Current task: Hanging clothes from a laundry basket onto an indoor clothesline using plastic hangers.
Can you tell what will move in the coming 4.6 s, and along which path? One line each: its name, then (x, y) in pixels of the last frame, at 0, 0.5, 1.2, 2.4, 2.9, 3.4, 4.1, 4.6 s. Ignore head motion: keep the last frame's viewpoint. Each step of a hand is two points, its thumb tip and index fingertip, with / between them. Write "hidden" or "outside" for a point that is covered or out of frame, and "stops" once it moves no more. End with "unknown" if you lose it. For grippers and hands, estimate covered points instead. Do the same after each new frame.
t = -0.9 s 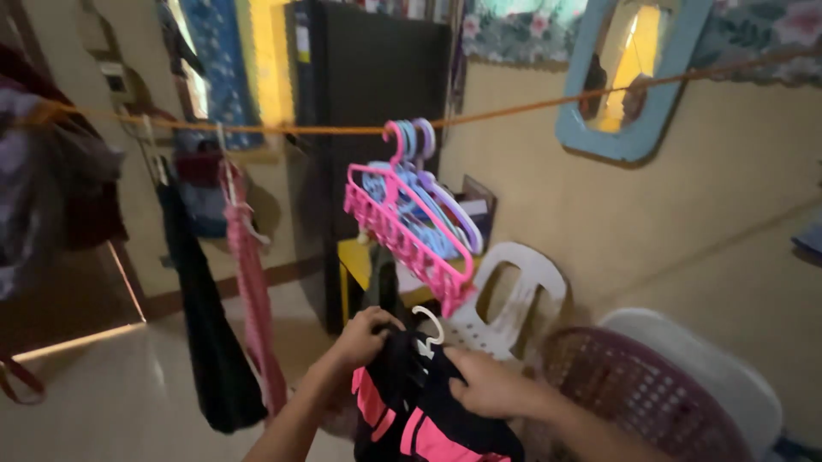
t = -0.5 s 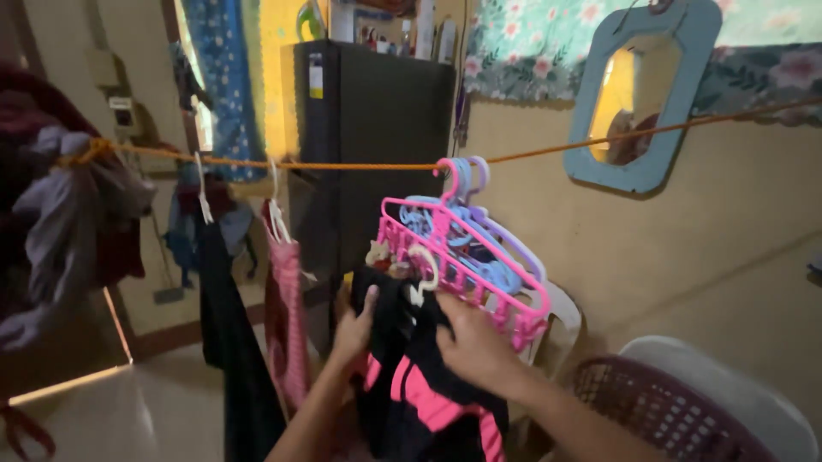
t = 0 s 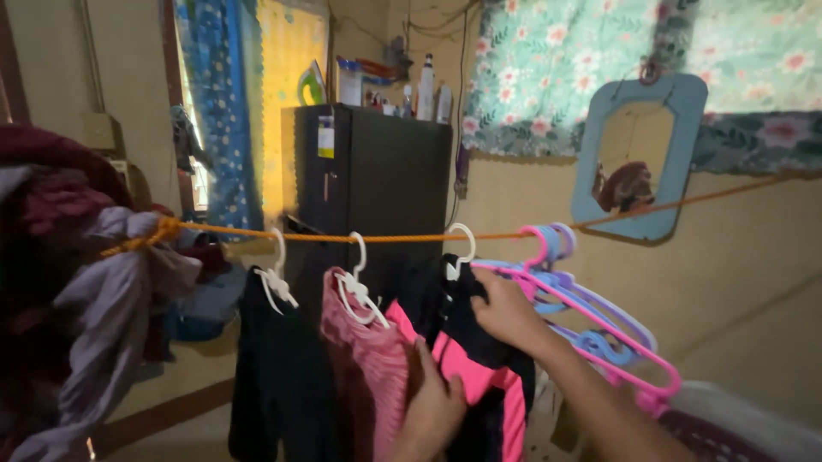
black and pink jacket on white hanger: (465, 359) (478, 361) (501, 358) stops
pink striped garment: (372, 372) (372, 372) (372, 372) (389, 389) (409, 423) (424, 403) (430, 364) (430, 364)
black garment: (283, 379) (283, 379) (283, 379) (283, 379) (283, 379) (283, 379) (340, 418) (374, 372)
left hand: (458, 378)/(418, 341) (444, 370)/(415, 342) outside outside outside outside outside outside
right hand: (476, 298)/(471, 273) (479, 302)/(477, 282) outside outside outside outside outside outside

